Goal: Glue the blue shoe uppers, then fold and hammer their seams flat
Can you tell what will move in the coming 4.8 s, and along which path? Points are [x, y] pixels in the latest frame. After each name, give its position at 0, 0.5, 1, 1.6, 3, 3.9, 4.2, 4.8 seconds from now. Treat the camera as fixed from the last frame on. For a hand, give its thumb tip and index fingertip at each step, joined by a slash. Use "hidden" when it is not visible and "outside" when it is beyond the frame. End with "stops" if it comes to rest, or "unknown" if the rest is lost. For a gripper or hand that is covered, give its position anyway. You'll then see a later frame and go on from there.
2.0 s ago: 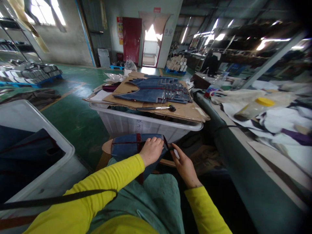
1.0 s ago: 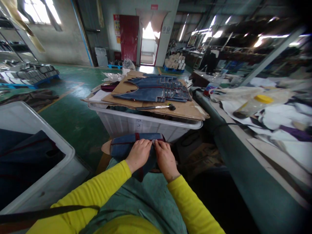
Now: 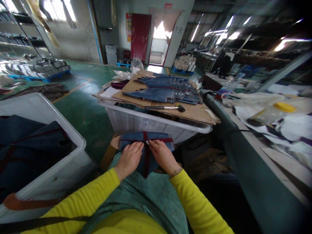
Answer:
small hammer with black head and grip: [168, 108] [168, 108] [168, 108] [168, 108] [168, 108] [150, 126] [134, 135] [133, 144]
small white scraper tool: [148, 142] [147, 141] [143, 139] [126, 140] [169, 139] [164, 143] [163, 148] [163, 148]
left hand: [141, 153]/[145, 145] [143, 149]/[146, 143] [140, 148]/[143, 142] [123, 148]/[126, 142] [152, 124]/[154, 121] [139, 134]/[136, 135] [117, 150]/[119, 147] [118, 156]/[119, 154]
right hand: [151, 146]/[147, 142] [151, 145]/[146, 142] [146, 143]/[142, 138] [130, 146]/[126, 139] [171, 143]/[168, 137] [169, 149]/[165, 141] [167, 154]/[163, 145] [167, 154]/[164, 146]

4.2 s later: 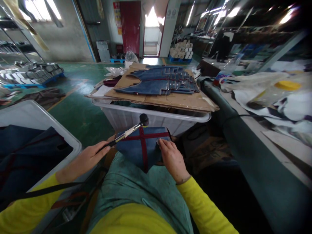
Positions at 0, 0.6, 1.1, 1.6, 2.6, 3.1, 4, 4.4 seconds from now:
blue shoe upper with maroon stripes: [143, 146] [144, 147] [144, 146] [144, 146] [143, 146] [144, 145] [147, 147] [159, 132]
small hammer with black head and grip: [127, 133] [127, 142] [131, 142] [144, 137] [124, 132] [115, 130] [167, 99] [167, 99]
small white scraper tool: [158, 142] [158, 142] [158, 143] [159, 143] [158, 144] [160, 144] [172, 139] [142, 143]
left hand: [110, 150]/[112, 146] [112, 156]/[114, 153] [117, 152]/[119, 152] [131, 148]/[130, 150] unknown
right hand: [162, 148]/[158, 140] [162, 149]/[159, 141] [161, 149]/[158, 141] [162, 149]/[160, 141] [161, 150]/[158, 141] [163, 150]/[159, 141] [171, 138]/[168, 136] [141, 142]/[137, 140]

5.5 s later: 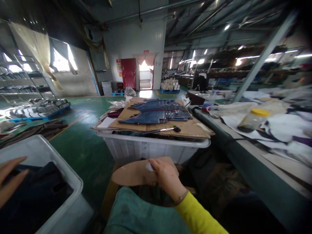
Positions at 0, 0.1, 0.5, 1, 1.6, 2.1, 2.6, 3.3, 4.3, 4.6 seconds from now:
blue shoe upper with maroon stripes: [150, 117] [150, 117] [150, 117] [153, 117] [138, 111] [128, 94] [131, 127] [122, 151] [153, 178] [150, 178]
small white scraper tool: [150, 166] [157, 164] [160, 161] [160, 162] [161, 161] [167, 144] [177, 129] [151, 124] [178, 149] [188, 164]
right hand: [157, 169]/[149, 161] [162, 166]/[156, 160] [165, 162]/[159, 158] [165, 163]/[158, 159] [165, 162]/[160, 160] [162, 143]/[161, 143] [168, 131]/[174, 133] [145, 129]/[148, 131] [176, 154]/[174, 154] [182, 168]/[178, 166]

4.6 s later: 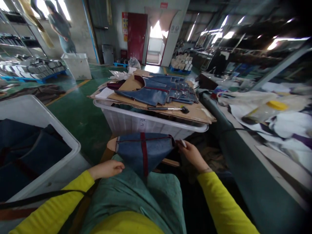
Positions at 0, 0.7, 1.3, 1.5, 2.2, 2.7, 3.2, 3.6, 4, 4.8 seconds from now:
small white scraper tool: [183, 143] [176, 153] [176, 153] [175, 154] [168, 144] [155, 144] [145, 143] [144, 145] [143, 146] [140, 141]
left hand: [123, 170]/[125, 169] [158, 149]/[163, 143] [165, 151]/[166, 145] [169, 153]/[170, 145] [165, 152]/[165, 145] [153, 150]/[154, 144] [140, 154]/[143, 145] [138, 159]/[141, 148] [137, 154]/[139, 147] [138, 150]/[141, 146]
right hand: [176, 145]/[173, 143] [171, 151]/[169, 148] [171, 152]/[168, 149] [172, 152]/[170, 147] [171, 149]/[168, 141] [158, 150]/[153, 141] [148, 150]/[146, 142] [147, 149]/[144, 144] [146, 149]/[143, 145] [145, 145]/[141, 140]

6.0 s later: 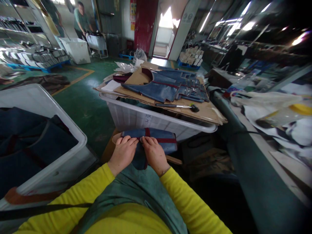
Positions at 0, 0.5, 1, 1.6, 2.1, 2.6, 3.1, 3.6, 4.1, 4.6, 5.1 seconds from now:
blue shoe upper with maroon stripes: [147, 144] [147, 144] [149, 145] [153, 145] [154, 145] [151, 146] [150, 147] [151, 147] stops
small hammer with black head and grip: [179, 107] [179, 107] [179, 107] [179, 107] [182, 107] [150, 118] [101, 144] [121, 141] [133, 144] [137, 137] [158, 139]
small white scraper tool: [141, 139] [126, 137] [131, 139] [157, 143] [156, 143] [156, 145] [155, 146] [157, 150] stops
left hand: [137, 146]/[141, 141] [122, 145]/[125, 139] [122, 147]/[128, 138] [143, 133]/[145, 131] [170, 108]/[172, 106] [142, 126]/[137, 127] [88, 161]/[91, 159] [108, 154]/[109, 153] [120, 153]/[121, 153] [125, 151]/[126, 150] [147, 146]/[143, 146]
right hand: [145, 146]/[141, 138] [129, 143]/[125, 136] [135, 143]/[131, 137] [160, 149]/[156, 141] [160, 150]/[157, 140] [159, 151]/[156, 142] [159, 153]/[156, 144] [161, 156]/[157, 147] stops

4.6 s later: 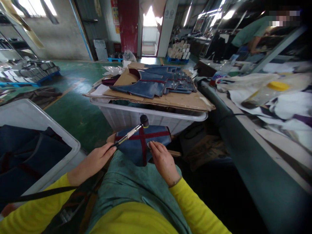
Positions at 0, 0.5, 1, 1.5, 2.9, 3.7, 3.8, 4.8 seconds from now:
blue shoe upper with maroon stripes: [146, 88] [146, 88] [146, 88] [146, 88] [146, 88] [149, 85] [151, 79] [101, 94]
small hammer with black head and grip: [127, 136] [148, 135] [165, 107] [166, 100] [166, 100] [166, 100] [166, 100] hidden
small white scraper tool: [149, 145] [149, 145] [150, 145] [171, 139] [153, 130] [156, 129] [156, 129] [159, 85]
left hand: [115, 150]/[118, 150] [135, 142]/[134, 143] [156, 113]/[153, 115] [159, 116]/[162, 113] [81, 115]/[84, 108] [143, 88]/[143, 88] [138, 83]/[137, 84] unknown
right hand: [153, 151]/[149, 142] [154, 151]/[149, 143] [154, 151]/[150, 142] [169, 142]/[169, 135] [158, 133]/[153, 127] [161, 130]/[155, 125] [160, 130]/[155, 125] [146, 92]/[149, 91]

